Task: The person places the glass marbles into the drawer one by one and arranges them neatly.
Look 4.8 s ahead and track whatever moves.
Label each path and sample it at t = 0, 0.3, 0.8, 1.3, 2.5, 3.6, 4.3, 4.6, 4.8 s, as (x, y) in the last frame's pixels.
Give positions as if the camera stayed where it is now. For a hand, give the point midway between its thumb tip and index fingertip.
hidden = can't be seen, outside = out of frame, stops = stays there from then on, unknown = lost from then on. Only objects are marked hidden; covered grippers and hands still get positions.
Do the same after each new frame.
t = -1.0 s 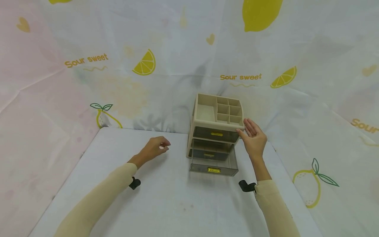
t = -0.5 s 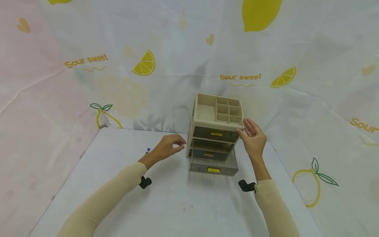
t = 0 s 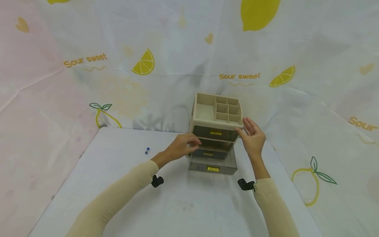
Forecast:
blue glass marble: (199, 148) (209, 151) hidden hidden hidden hidden hidden hidden hidden
left hand: (196, 147) (206, 152) (216, 158) (218, 164) (215, 166) (158, 146) (144, 152) stops

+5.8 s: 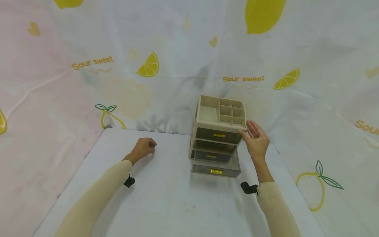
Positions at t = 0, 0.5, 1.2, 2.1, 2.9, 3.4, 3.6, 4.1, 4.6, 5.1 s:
blue glass marble: hidden (168, 148) (192, 149) hidden hidden hidden hidden hidden hidden hidden
left hand: (151, 148) (166, 147) (190, 150) (218, 160) (223, 169) (222, 170) (222, 170) (225, 169) (220, 159) (194, 148)

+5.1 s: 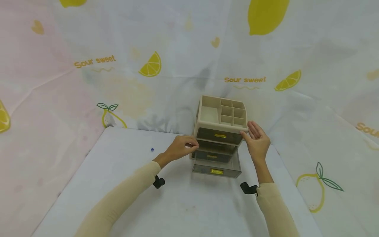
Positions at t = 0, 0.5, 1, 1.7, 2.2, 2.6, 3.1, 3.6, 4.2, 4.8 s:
blue glass marble: (152, 149) hidden hidden (153, 151) (155, 149) (165, 151) (181, 150) (197, 151) (214, 155) (226, 160)
left hand: (195, 148) (164, 146) (149, 149) (149, 151) (152, 150) (163, 152) (179, 151) (194, 152) (210, 156) (222, 163)

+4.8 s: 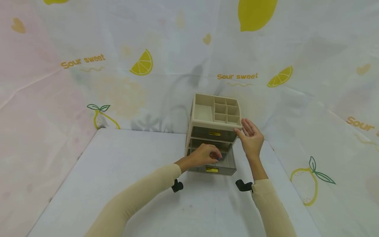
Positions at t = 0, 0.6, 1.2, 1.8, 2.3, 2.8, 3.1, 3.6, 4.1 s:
translucent gray drawer with yellow handle: (212, 163) (212, 163) (212, 163) (212, 163) (212, 163) (212, 163) (212, 163) (211, 163) (212, 154)
left hand: (216, 161) (220, 167) (219, 168) (220, 167) (220, 165) (215, 183) (211, 182) (212, 174) (213, 165)

